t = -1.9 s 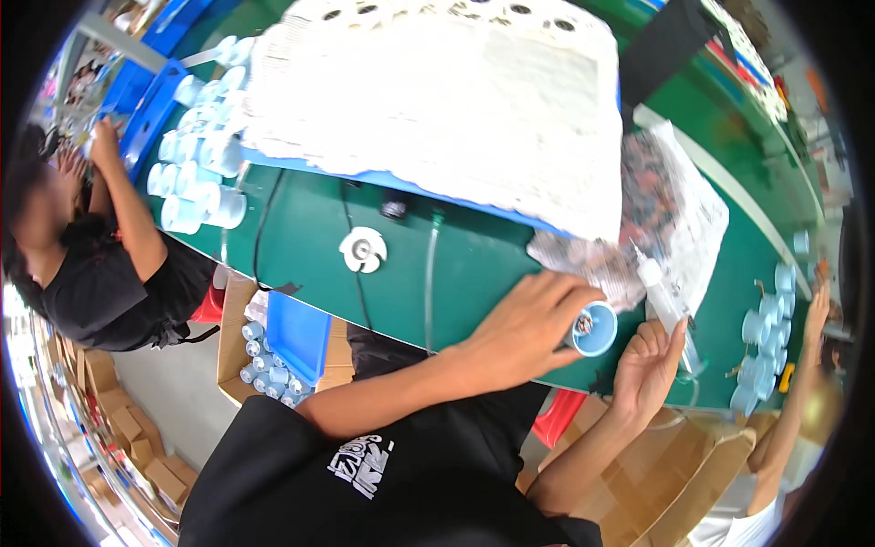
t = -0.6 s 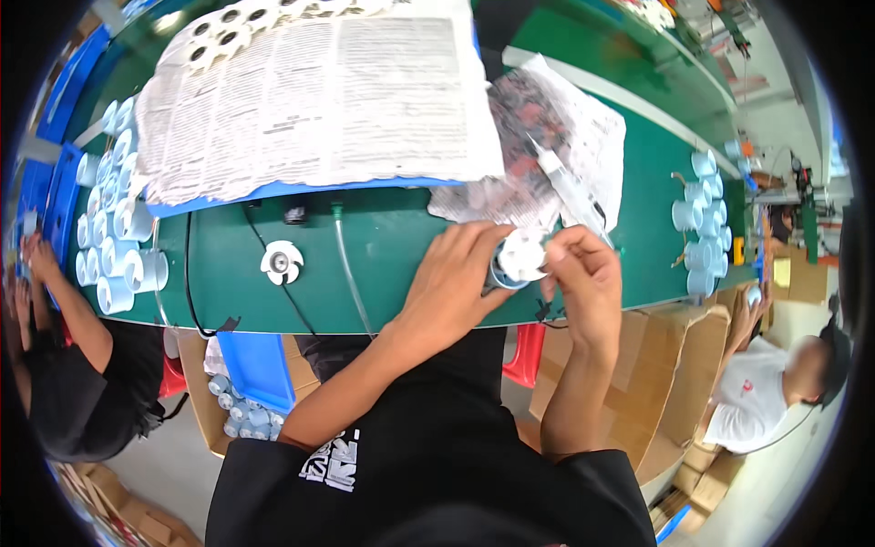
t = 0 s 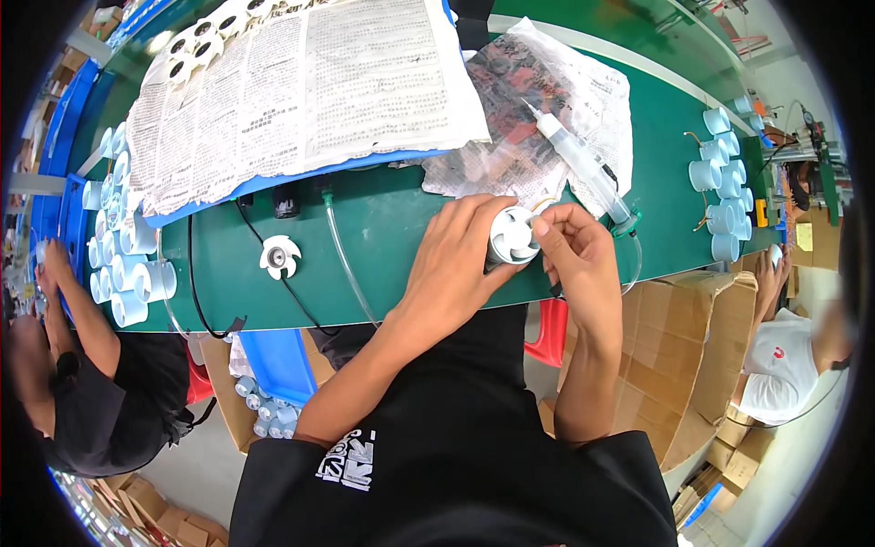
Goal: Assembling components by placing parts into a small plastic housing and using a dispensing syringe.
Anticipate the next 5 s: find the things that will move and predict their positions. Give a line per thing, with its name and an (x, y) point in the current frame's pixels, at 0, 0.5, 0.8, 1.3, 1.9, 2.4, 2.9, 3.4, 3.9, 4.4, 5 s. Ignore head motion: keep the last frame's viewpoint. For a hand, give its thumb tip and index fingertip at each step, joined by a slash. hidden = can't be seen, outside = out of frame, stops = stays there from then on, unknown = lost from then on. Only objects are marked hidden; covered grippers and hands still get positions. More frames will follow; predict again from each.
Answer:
light blue plastic housing: (513, 238) (512, 236) (511, 240) (535, 237) (62, 186) hidden hidden hidden hidden hidden hidden
light blue plastic housing: (704, 175) (704, 175) (704, 175) (704, 175) (704, 175) (704, 175) (712, 174) (589, 189) (631, 188) (559, 262) (515, 240)
clear dispensing syringe: (581, 164) (581, 164) (581, 164) (581, 164) (581, 164) (581, 164) (581, 164) (581, 164) (581, 164) (609, 161) (694, 160)
left hand: (511, 265)/(513, 203) (510, 264)/(511, 202) (513, 265)/(514, 205) (531, 261)/(526, 220) (90, 174)/(54, 175) (103, 200)/(94, 186) (91, 193)/(90, 178) (557, 225)/(561, 143) (602, 219)/(613, 161) (545, 288)/(552, 222) (506, 269)/(511, 210)
right hand: (535, 221)/(535, 229) (548, 215)/(554, 206) (540, 226)/(530, 237) (606, 211)/(591, 252) (593, 199)/(578, 240) (571, 213)/(552, 246) (697, 172)/(707, 178) (573, 240)/(581, 211) (617, 225)/(595, 200) (652, 201)/(628, 171) (710, 205)/(706, 159)

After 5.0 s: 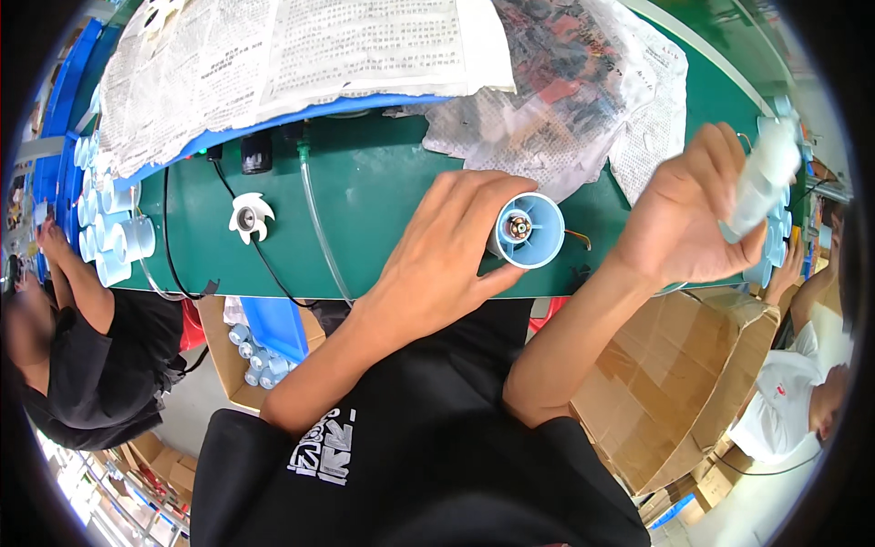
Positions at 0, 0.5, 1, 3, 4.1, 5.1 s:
clear dispensing syringe: (763, 178) (675, 290) (667, 282) (668, 285) (605, 128) (619, 138)
left hand: (513, 257)/(529, 187) (513, 262)/(534, 187) (514, 262)/(535, 190) (513, 261)/(537, 189) (542, 261)/(547, 187) (535, 251)/(538, 178)
right hand: (772, 240)/(779, 182) (716, 320)/(702, 251) (686, 290)/(665, 234) (686, 294)/(665, 233) (636, 95)/(591, 97) (328, 58)/(304, 55)

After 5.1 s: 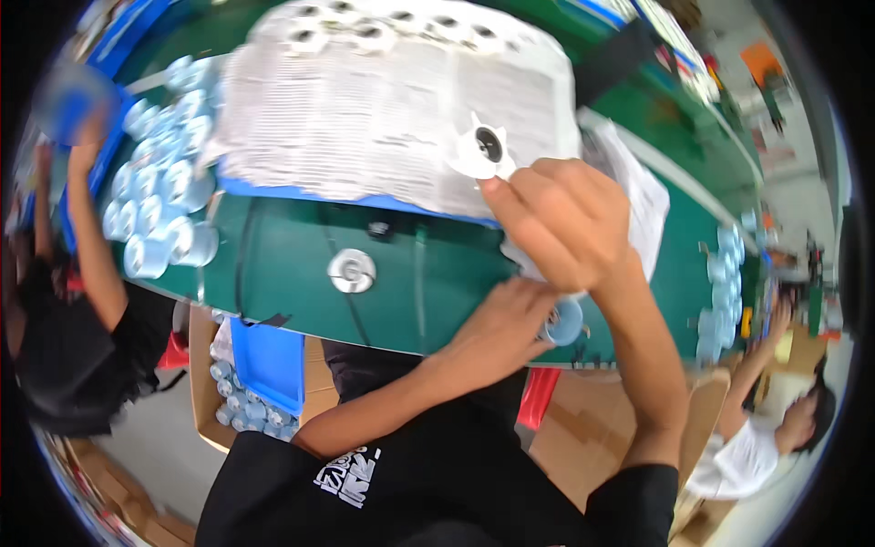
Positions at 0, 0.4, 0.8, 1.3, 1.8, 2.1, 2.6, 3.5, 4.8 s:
light blue plastic housing: (562, 320) (562, 329) (561, 326) (560, 317) (168, 90) hidden hidden hidden hidden
light blue plastic housing: (719, 278) (719, 278) (719, 278) hidden hidden hidden (728, 275) (623, 278) (556, 293)
white plastic fan impeller: (485, 148) (564, 329) (558, 325) (554, 318) hidden hidden hidden hidden hidden
clear dispensing syringe: (618, 267) (620, 268) (620, 268) (620, 268) (620, 268) (620, 268) (620, 268) (620, 268) (685, 305)
left hand: (553, 340)/(566, 290) (543, 348)/(570, 301) (543, 348)/(571, 300) (548, 339)/(565, 293) (236, 106)/(143, 75) (133, 98)/(114, 96) (184, 117)/(181, 99) (597, 300)/(617, 248) (543, 318)/(557, 257)
right hand: (503, 193)/(505, 191) (589, 334)/(585, 336) (598, 329)/(604, 318) (641, 322)/(613, 356) (609, 303)/(590, 326) (585, 298)/(571, 314) (708, 249)/(719, 251) (620, 318)/(625, 307) (699, 340)/(710, 302)

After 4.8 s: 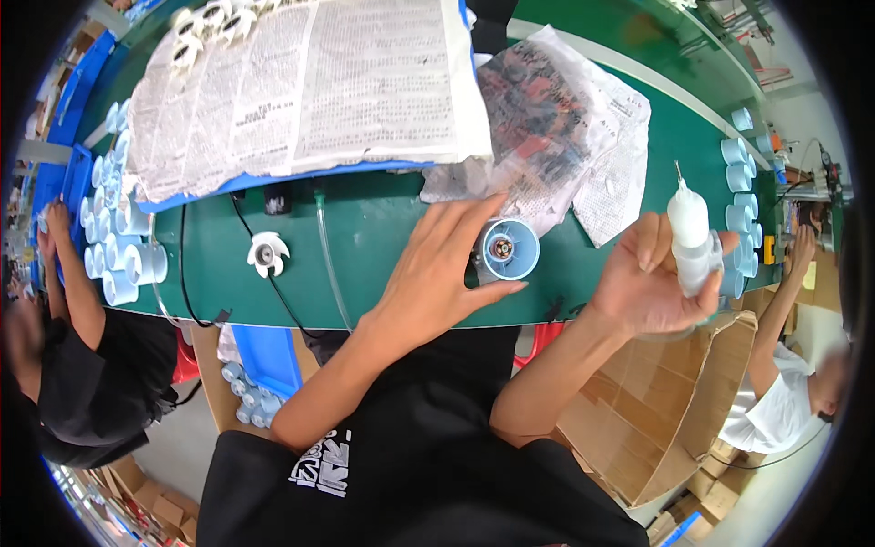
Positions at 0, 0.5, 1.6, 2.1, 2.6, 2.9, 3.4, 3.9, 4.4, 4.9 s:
clear dispensing syringe: (693, 243) (624, 294) (613, 293) (613, 294) (613, 296) (671, 270) (600, 183) hidden hidden hidden
right hand: (719, 292)/(730, 237) (648, 296)/(628, 253) (635, 291)/(614, 254) (635, 293)/(613, 254) (635, 297)/(616, 257) (714, 280)/(701, 241) (641, 221)/(596, 214) (266, 38)/(257, 32) (307, 23)/(295, 19) (280, 41)/(268, 35)

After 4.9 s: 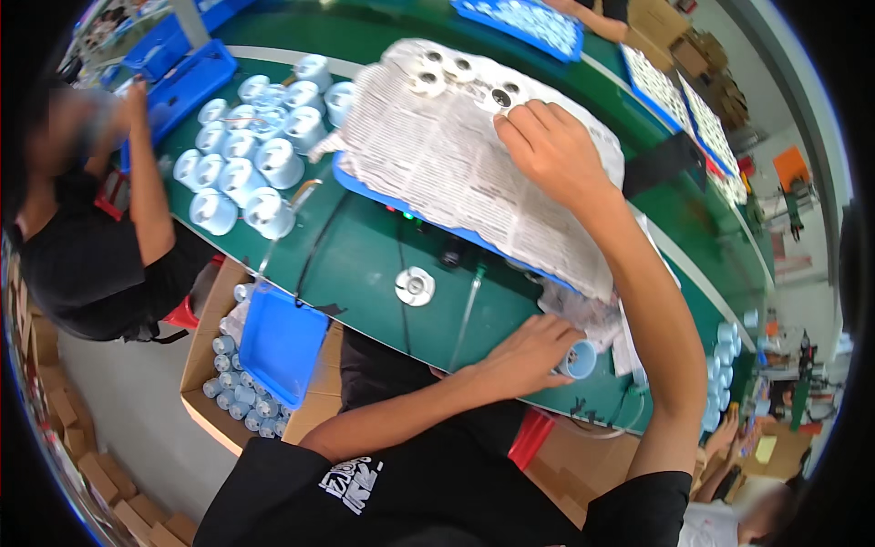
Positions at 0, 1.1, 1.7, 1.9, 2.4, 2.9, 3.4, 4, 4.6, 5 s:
light blue plastic housing: (577, 358) (571, 356) (573, 356) (586, 359) (344, 54) (210, 66) hidden hidden hidden hidden
light blue plastic housing: (709, 360) (709, 360) (709, 360) (709, 360) (709, 360) (709, 360) (714, 348) (629, 342) (651, 367) (585, 352)
white plastic fan impeller: (503, 97) (580, 353) (578, 351) (583, 355) hidden hidden hidden hidden hidden hidden
clear dispensing syringe: hidden (634, 327) (634, 327) (634, 327) (634, 327) (634, 327) (634, 327) (634, 327) (634, 327) (673, 367)
left hand: (566, 378)/(583, 339) (557, 373)/(583, 332) (559, 373)/(585, 330) (569, 382)/(584, 352) (379, 105)/(339, 19) (219, 68)/(213, 53) (233, 66)/(229, 56) (607, 366)/(629, 318) (639, 395)/(657, 351) (568, 370)/(587, 331)
right hand: (516, 142)/(514, 133) (582, 366)/(583, 360) (633, 359)/(621, 391) (616, 377)/(602, 396) (624, 356)/(600, 380) (617, 363)/(596, 382) (703, 341)/(701, 342) (633, 397)/(637, 380) (638, 382)/(631, 351) (678, 393)/(686, 361)

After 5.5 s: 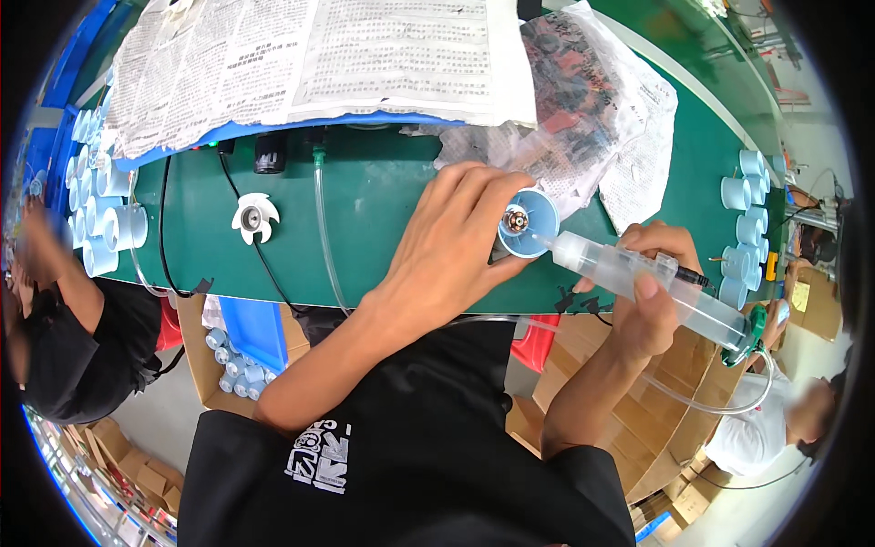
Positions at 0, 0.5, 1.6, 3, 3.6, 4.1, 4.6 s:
light blue plastic housing: (526, 223) (528, 224) (529, 225) (535, 221) (537, 233) (544, 223) (541, 234)
white plastic fan impeller: outside outside outside outside (350, 65) (551, 221) (538, 232)
clear dispensing syringe: (649, 287) (647, 287) (651, 286) hidden hidden (639, 166) (639, 166)
left hand: (518, 251)/(528, 185) (518, 254)/(532, 187) (515, 255)/(532, 187) (541, 247)/(534, 179) (543, 254)/(537, 183) (533, 254)/(542, 186) (529, 262)/(541, 193)
right hand: (651, 289)/(637, 237) (657, 283)/(642, 236) (655, 284)/(644, 232) (200, 24)/(192, 16) (209, 14)/(199, 14) (589, 223)/(587, 229) (581, 240)/(579, 245)

